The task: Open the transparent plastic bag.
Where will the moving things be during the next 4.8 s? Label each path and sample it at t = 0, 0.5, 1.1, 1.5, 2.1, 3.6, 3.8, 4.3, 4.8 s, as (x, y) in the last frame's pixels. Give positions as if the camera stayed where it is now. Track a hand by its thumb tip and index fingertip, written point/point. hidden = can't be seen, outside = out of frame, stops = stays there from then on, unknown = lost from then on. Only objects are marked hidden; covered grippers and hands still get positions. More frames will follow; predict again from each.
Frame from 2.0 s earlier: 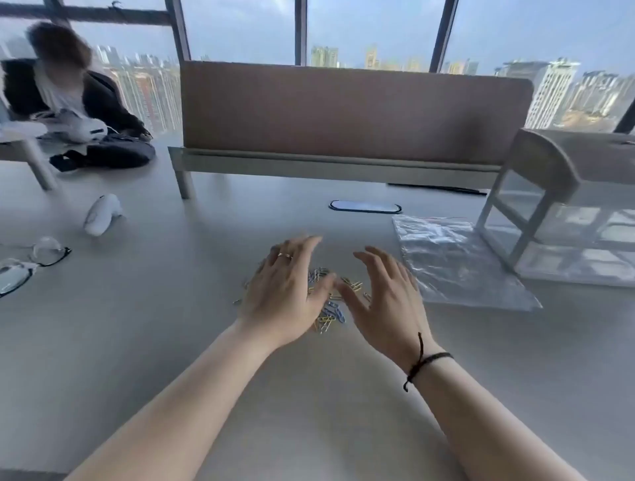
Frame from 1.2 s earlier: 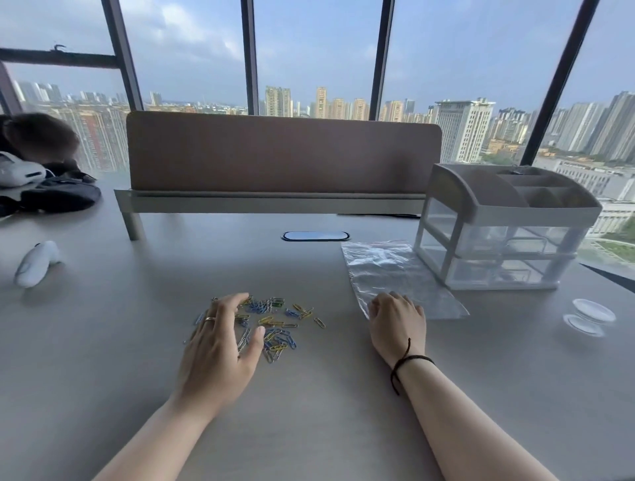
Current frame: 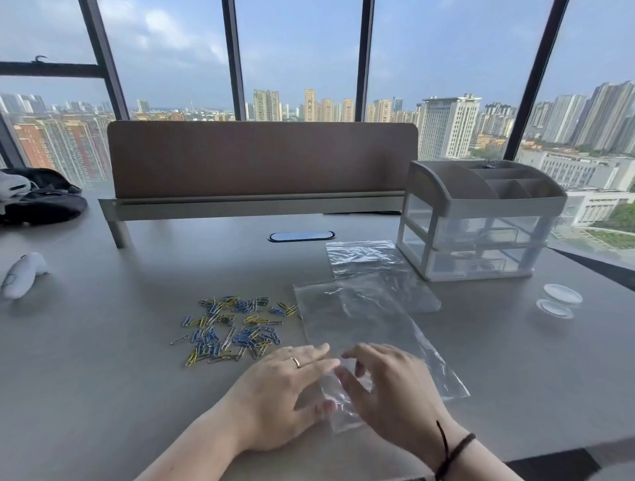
transparent zip plastic bag: (369, 339) (380, 383) (362, 389) (335, 457) outside outside outside outside outside
left hand: (339, 404)/(341, 354) (335, 435)/(328, 415) (316, 399)/(311, 397) (298, 415)/(299, 443) outside outside outside outside outside
right hand: (336, 370)/(344, 362) (356, 314)/(355, 298) (364, 301)/(362, 305) (330, 373)/(331, 380) outside outside outside outside outside

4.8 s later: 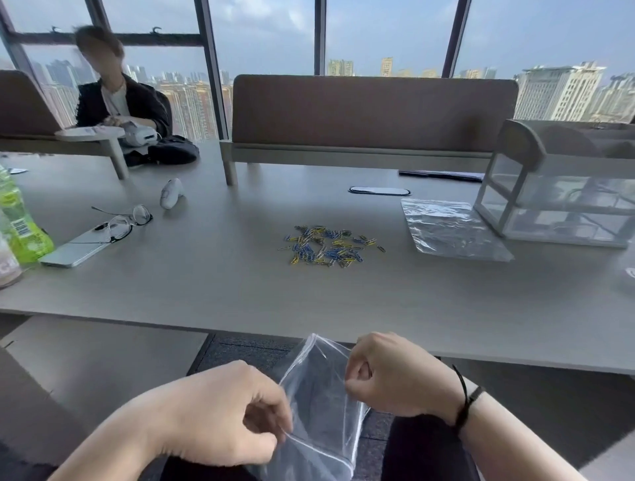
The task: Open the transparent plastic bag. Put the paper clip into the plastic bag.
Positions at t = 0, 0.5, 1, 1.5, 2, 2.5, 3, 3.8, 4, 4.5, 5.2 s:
transparent zip plastic bag: (316, 422) (316, 439) (327, 438) (311, 426) (309, 396) (311, 381) (313, 367) (320, 391) (320, 390) (312, 385) (312, 363)
pile of colored paper clips: (328, 246) (328, 246) (328, 246) (328, 246) (328, 246) (328, 246) (314, 240) (309, 242) stops
left hand: (278, 439)/(296, 437) (285, 436)/(273, 424) (309, 410)/(296, 410) (290, 405)/(280, 403) (299, 371)/(293, 370) unknown
right hand: (345, 380)/(344, 385) (379, 393)/(363, 388) (309, 440)/(314, 432) (316, 411)/(303, 416) (351, 406)/(323, 390) (363, 233)/(377, 228) (329, 276)/(340, 248) (313, 269)/(294, 312) (319, 272)/(301, 327) (282, 280)/(261, 309) (345, 227)/(343, 234)

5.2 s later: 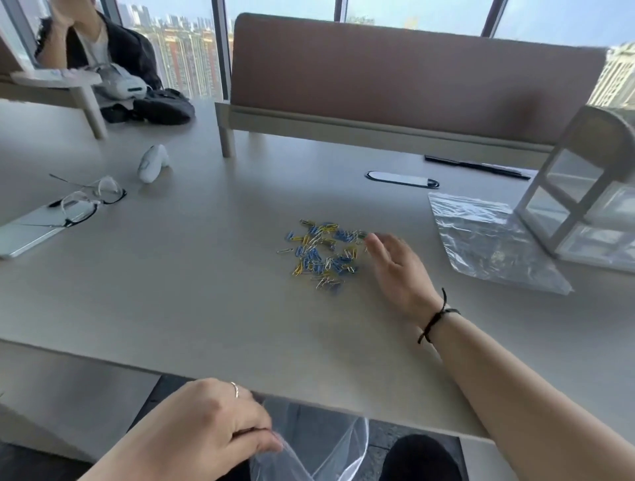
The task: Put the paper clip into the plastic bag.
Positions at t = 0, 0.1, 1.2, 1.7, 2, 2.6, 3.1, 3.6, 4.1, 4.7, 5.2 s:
transparent zip plastic bag: (313, 448) (316, 440) (300, 480) outside outside (279, 476) outside (302, 429) (296, 433) (288, 465) (288, 470)
pile of colored paper clips: (323, 253) (323, 253) (323, 253) (323, 253) (323, 253) (323, 253) (323, 253) (323, 253) (307, 253) (297, 274) (297, 281)
left hand: (284, 440)/(273, 434) (280, 434)/(268, 434) (281, 438)/(270, 435) (277, 436)/(271, 435) (278, 435)/(268, 435) (263, 431)/(253, 433) (264, 429)/(242, 430) (264, 429)/(256, 421) (269, 424)/(257, 427) (270, 435)/(252, 432) (269, 431)/(257, 427)
right hand: (367, 237)/(362, 242) (359, 233)/(368, 231) (321, 278)/(295, 305) (321, 317)/(279, 364) (334, 301)/(290, 343) (263, 271)/(230, 317) (295, 338)/(252, 410) (355, 206)/(345, 222) (326, 254)/(317, 258) (314, 346)/(295, 350) (290, 295)/(251, 344)

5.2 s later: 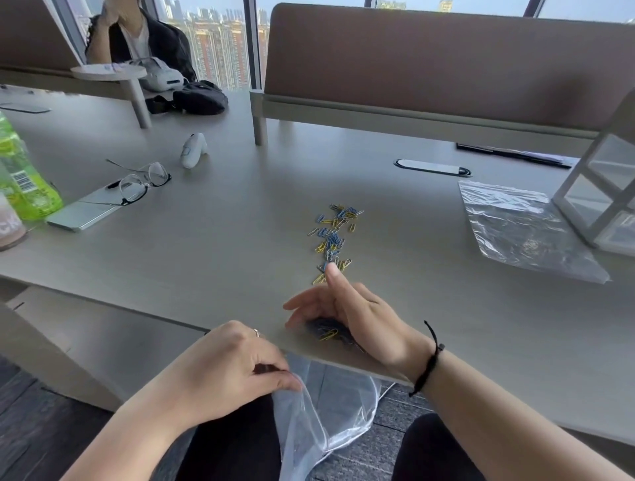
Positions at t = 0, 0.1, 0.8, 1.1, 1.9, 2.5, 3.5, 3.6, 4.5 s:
transparent zip plastic bag: (321, 417) (321, 417) (319, 410) (322, 399) (318, 407) (317, 409) (317, 405) (321, 397) (319, 369)
pile of colored paper clips: (332, 253) (331, 254) (330, 240) (326, 245) (324, 235) (317, 332) (330, 226) (330, 226) (313, 239)
left hand: (306, 382)/(294, 381) (306, 382)/(292, 380) (305, 381)/(287, 382) (304, 380)/(284, 378) (304, 379)/(291, 382) (302, 385)/(290, 383) (296, 375)/(274, 378) (298, 372)/(275, 375) (297, 366)/(257, 372)
right hand: (326, 264)/(288, 309) (327, 268)/(285, 324) (375, 210)/(337, 248) (341, 197)/(316, 233) (330, 226)/(304, 256) (306, 266)/(282, 325) (388, 228)/(347, 253) (388, 211)/(355, 229) (297, 240)/(290, 232)

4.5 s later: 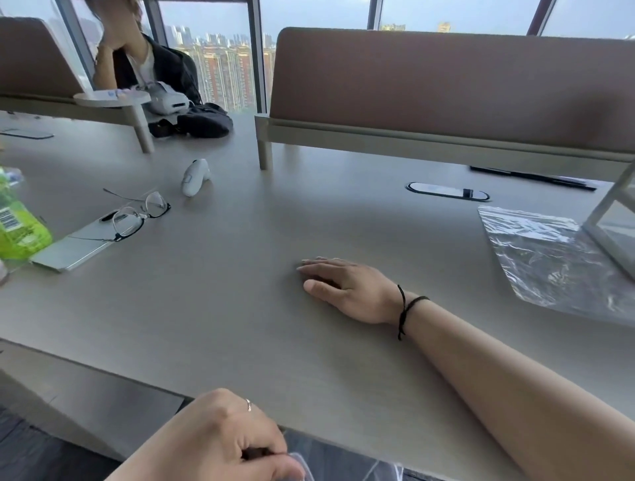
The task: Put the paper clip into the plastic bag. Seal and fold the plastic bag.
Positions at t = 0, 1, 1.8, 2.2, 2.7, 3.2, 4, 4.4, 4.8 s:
transparent zip plastic bag: (337, 464) outside outside outside outside outside outside outside outside
pile of colored paper clips: (323, 280) (339, 409) (329, 425) (330, 417) (315, 415) (312, 430) hidden hidden hidden
left hand: (310, 464)/(260, 467) outside/(296, 476) outside/(296, 476) outside/(286, 476) outside/(290, 476) (293, 480)/(285, 477) outside outside outside
right hand: (306, 283)/(298, 271) (388, 330)/(358, 362) (393, 368)/(357, 417) (346, 332)/(328, 389) (372, 322)/(343, 367) (295, 352)/(265, 399) outside outside outside

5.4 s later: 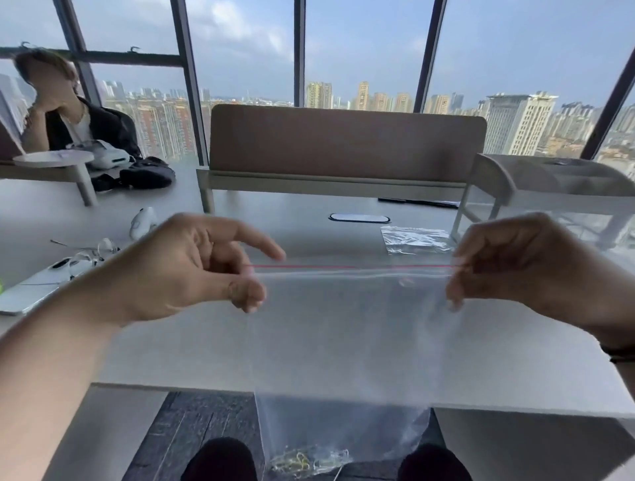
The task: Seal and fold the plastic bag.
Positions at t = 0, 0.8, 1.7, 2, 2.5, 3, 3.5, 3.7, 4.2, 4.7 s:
transparent zip plastic bag: (349, 362) (344, 323) (338, 314) (341, 317) (337, 320) (340, 321) stops
pile of colored paper clips: (310, 462) (319, 397) (314, 381) stops
left hand: (264, 295)/(278, 263) (292, 246)/(276, 231) (323, 304)/(323, 287) (330, 301)/(324, 274) (328, 302)/(320, 273) (339, 277)/(332, 262) (336, 281)/(332, 259) (336, 280)/(332, 258) (333, 277)/(330, 259) (322, 267)/(306, 259)
right hand: (455, 296)/(457, 285) (372, 248)/(372, 236) (337, 353)/(328, 310) (331, 307)/(324, 282) (330, 294)/(335, 267) (338, 282)/(332, 263) (330, 271)/(329, 257) (330, 270)/(329, 257) (333, 267)/(328, 258) (338, 262)/(339, 264)

